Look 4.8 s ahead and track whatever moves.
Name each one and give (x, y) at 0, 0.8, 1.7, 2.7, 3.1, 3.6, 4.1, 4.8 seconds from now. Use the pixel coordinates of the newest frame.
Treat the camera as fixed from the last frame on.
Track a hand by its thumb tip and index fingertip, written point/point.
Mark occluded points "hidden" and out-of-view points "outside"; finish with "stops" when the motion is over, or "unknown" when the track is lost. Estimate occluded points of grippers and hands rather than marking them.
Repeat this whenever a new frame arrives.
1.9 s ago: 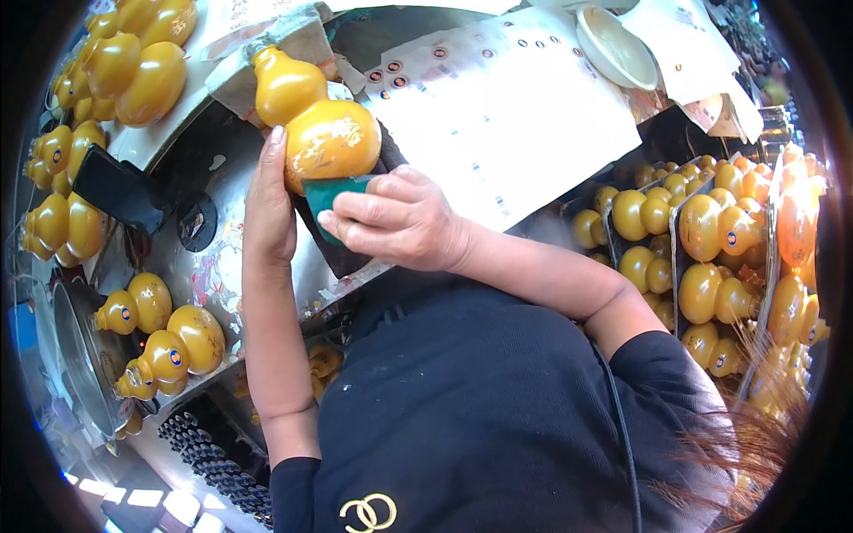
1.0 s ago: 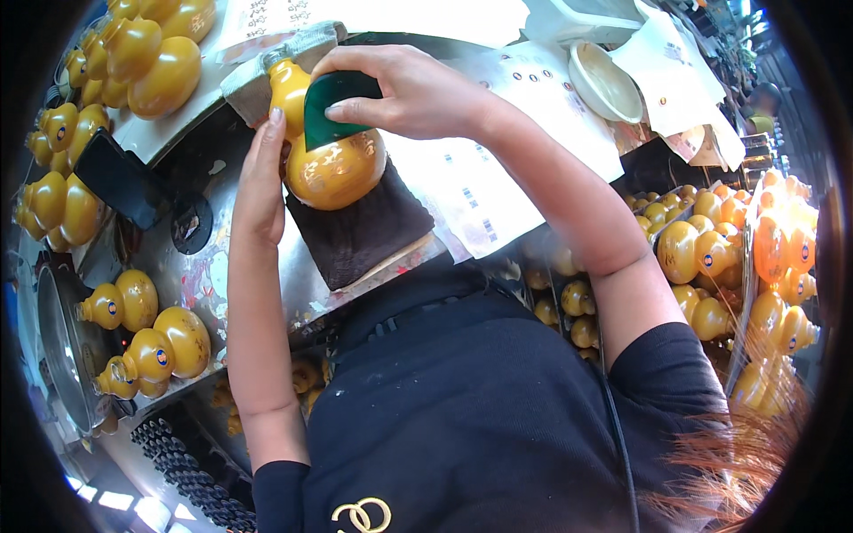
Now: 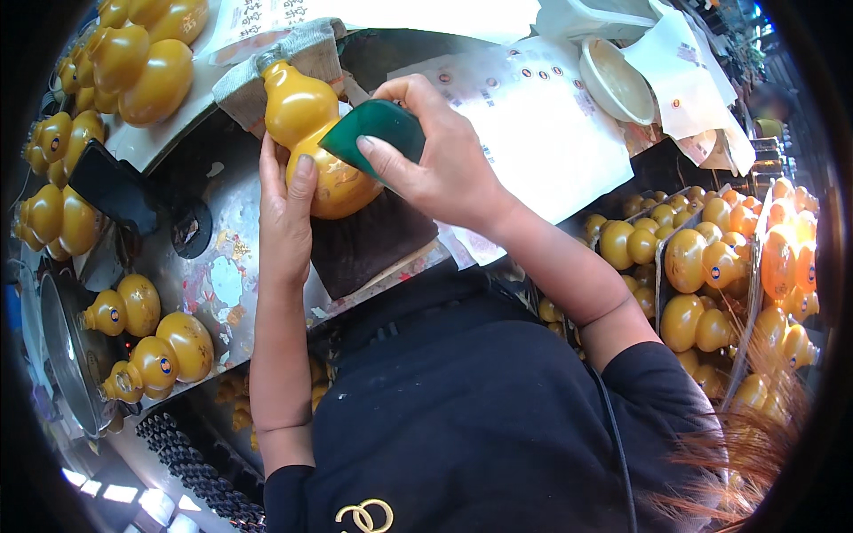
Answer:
yellow gourd-shaped bottle: (317, 141) (321, 145) (337, 139) (337, 139) (337, 139) (317, 138) stops
green plastic scraper: (373, 136) (403, 123) (532, 179) (569, 249) (596, 280) (404, 144) stops
round logo decal: hidden hidden (537, 119) (555, 200) (557, 228) (306, 100) (295, 119) (295, 118)
left hand: (301, 151)/(286, 121) (269, 177)/(276, 148) outside outside (214, 333)/(259, 217) (261, 125)/(264, 108) (293, 123)/(277, 104) (281, 120)/(280, 102)
right hand: (366, 147)/(379, 102) (396, 124)/(416, 96) (531, 124)/(521, 117) (563, 200)/(566, 217) (565, 221)/(561, 228) (321, 87)/(322, 93) (307, 99)/(327, 95) (302, 109)/(317, 107)

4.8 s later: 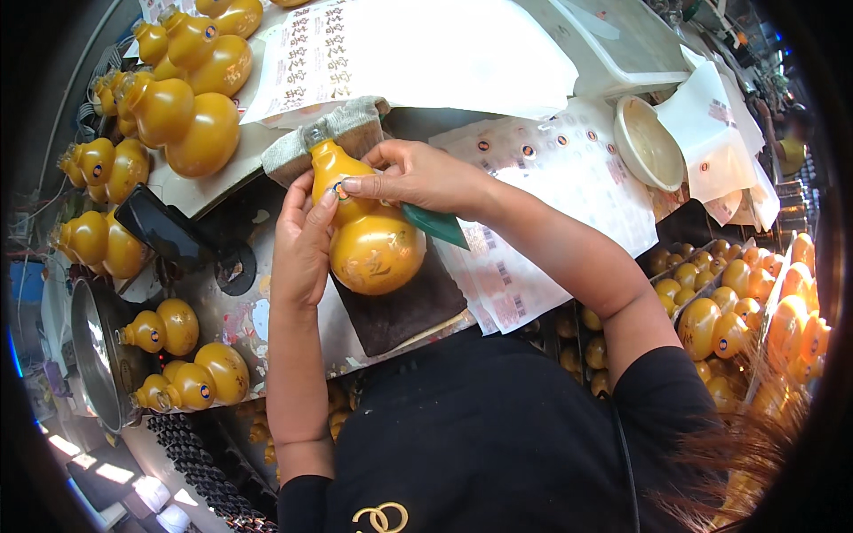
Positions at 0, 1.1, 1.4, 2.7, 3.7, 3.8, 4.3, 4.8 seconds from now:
green plastic scraper: (437, 224) (438, 218) (423, 223) (422, 224) (415, 170) (380, 159) (363, 208) (385, 180)
left hand: (328, 193)/(326, 168) (324, 188)/(331, 167) (324, 175)/(340, 167) (321, 179)/(344, 167) (337, 185)/(349, 167) (327, 191)/(345, 168) (317, 180)/(347, 172) (344, 200)/(343, 169)
right hand: (349, 188)/(362, 174) (354, 181)/(361, 185) (341, 178)/(364, 183) (341, 176)/(366, 187) (419, 136)/(403, 153) (392, 181)/(380, 156) (391, 232)/(377, 224) (387, 184)/(379, 169)

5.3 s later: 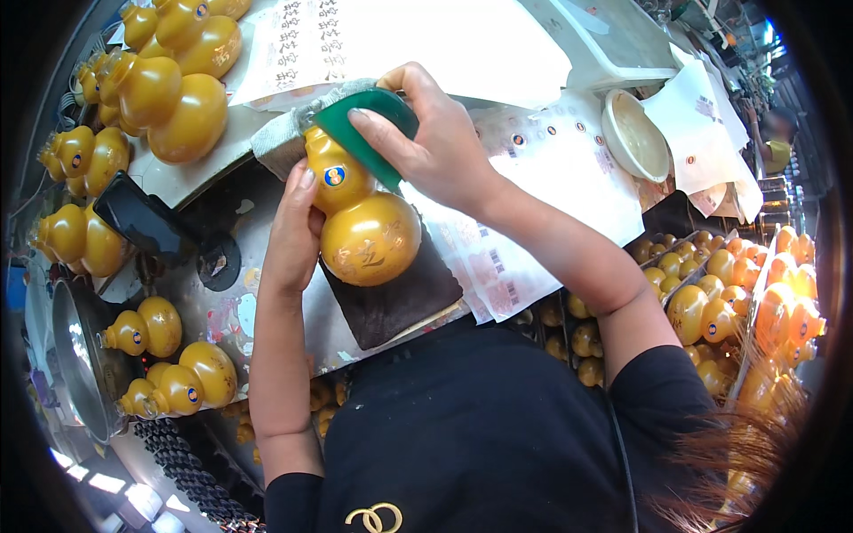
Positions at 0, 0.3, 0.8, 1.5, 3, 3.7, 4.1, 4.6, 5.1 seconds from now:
yellow gourd-shaped bottle: (356, 211) (355, 213) (355, 210) (356, 211) (243, 472) (326, 469) stops
green plastic scraper: (368, 129) (365, 150) (363, 145) (383, 165) (398, 182) (329, 342) (309, 356) (319, 373) (330, 368)
round logo decal: (335, 175) (334, 178) (331, 175) (335, 176) (253, 506) hidden hidden hidden hidden
yellow gourd-shaped bottle: hidden hidden hidden hidden hidden (296, 447) (296, 447) (297, 446) (236, 479)
left hand: (314, 166)/(332, 149) (310, 169)/(332, 153) (303, 171)/(332, 153) (334, 182)/(333, 157) (217, 524)/(200, 512) (331, 456)/(328, 463) (312, 461)/(306, 469) (291, 456)/(291, 460) (242, 499)/(243, 499)
right hand: (353, 129)/(371, 100) (354, 153)/(360, 112) (370, 161)/(366, 135) (382, 184)/(376, 162) (388, 162)/(375, 151) (305, 336)/(294, 315) (283, 348)/(274, 330) (299, 364)/(289, 350) (314, 358)/(315, 344)

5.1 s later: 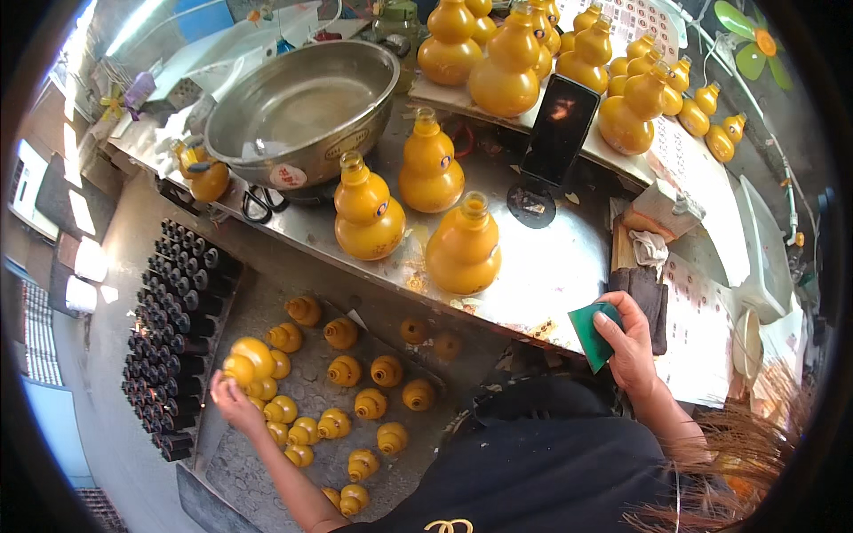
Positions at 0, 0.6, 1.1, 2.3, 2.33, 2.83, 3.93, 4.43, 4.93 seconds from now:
green plastic scraper: (596, 333) (658, 333) (665, 325) (670, 349) (673, 348) (668, 331) (696, 353) (685, 381) (670, 410)
yellow gourd-shaped bottle: (248, 362) (280, 91) (284, 93) (576, 157) (601, 183) (638, 252) (639, 247) stops
barcode decal: hidden hidden hidden hidden hidden hidden hidden (711, 365) (698, 389)
left hand: (229, 381)/(230, 383) (253, 85)/(250, 76) (287, 116)/(293, 110) (587, 33)/(575, 34) (623, 72)/(611, 70) (654, 264)/(663, 214) (631, 284)/(663, 242) (624, 279)/(649, 234) (632, 284)/(650, 233)
right hand: (598, 316)/(600, 310) (665, 317)/(662, 308) (672, 309)/(669, 303) (672, 295)/(660, 275) (671, 297)/(666, 267) (664, 280)/(650, 256) (719, 328)/(719, 319) (699, 391)/(702, 373) (693, 390)/(687, 390)

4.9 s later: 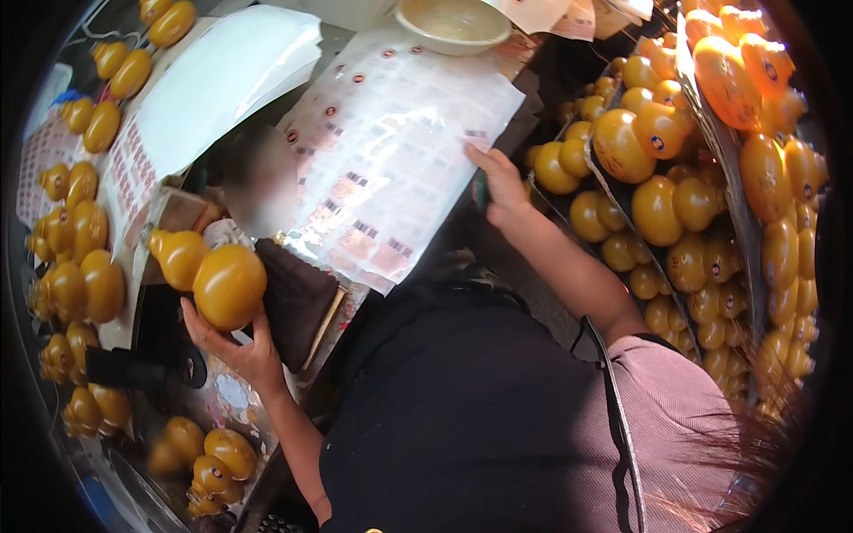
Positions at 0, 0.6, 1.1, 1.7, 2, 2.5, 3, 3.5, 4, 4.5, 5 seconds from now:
green plastic scraper: (480, 192) (375, 224) (311, 254) (315, 260) (326, 270) (325, 270) (326, 274) (328, 285) (329, 277) (328, 280) (277, 250)
barcode decal: (475, 136) (286, 216) (232, 286) (234, 279) (237, 284) (239, 291) (247, 298) (250, 303) (248, 298) stops
left hand: (250, 301)/(185, 301) (267, 302)/(194, 295) (267, 302)/(201, 286) (189, 318)/(190, 281) (223, 297)/(198, 274) (223, 305)/(205, 278) (235, 311)/(200, 280) (234, 314)/(204, 281) (207, 303)/(201, 278) (239, 311)/(204, 281) (240, 314)/(203, 279)
right hand: (470, 149)/(467, 152) (306, 194)/(298, 189) (231, 265)/(227, 260) (216, 234)/(230, 225) (230, 270)/(247, 237) (234, 282)/(239, 240) (248, 290)/(242, 239) (249, 297)/(241, 241) (248, 290)/(243, 235) (250, 294)/(241, 236) (266, 193)/(253, 226)

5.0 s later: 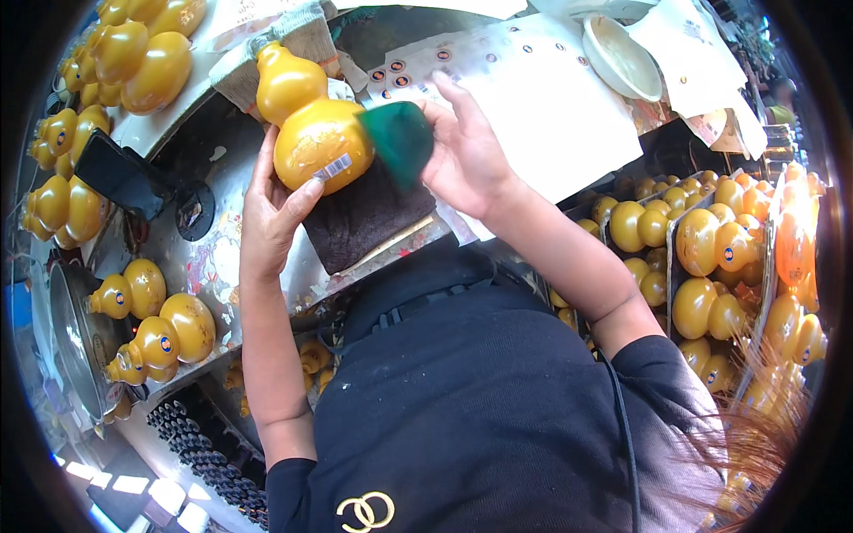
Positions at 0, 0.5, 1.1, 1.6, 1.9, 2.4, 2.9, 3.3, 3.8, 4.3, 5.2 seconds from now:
green plastic scraper: (399, 140) (379, 171) (336, 200) (455, 162) (450, 162) (425, 193) (424, 178) (425, 168) (424, 175) (432, 199) (415, 193)
barcode decal: (332, 167) (334, 169) (336, 157) (302, 144) (296, 137) (319, 154) (304, 139) (301, 135) (301, 140) (328, 174) (331, 178)
left hand: (319, 178)/(283, 124) (325, 182)/(286, 123) (303, 170)/(282, 125) (334, 179)/(254, 111) (326, 177)/(249, 107) (330, 187)/(258, 110) (321, 182)/(255, 104) (319, 181)/(255, 104) (320, 184)/(254, 108) (330, 188)/(263, 125) (296, 144)/(274, 118)
right hand: (433, 80)/(384, 103) (375, 169)/(394, 144) (351, 220)/(346, 217) (453, 157)/(455, 144) (453, 147)/(448, 138) (327, 196)/(362, 70) (305, 187)/(337, 121) (299, 181)/(331, 115) (303, 187)/(337, 117) (339, 165)/(360, 116) (325, 133)/(355, 117)

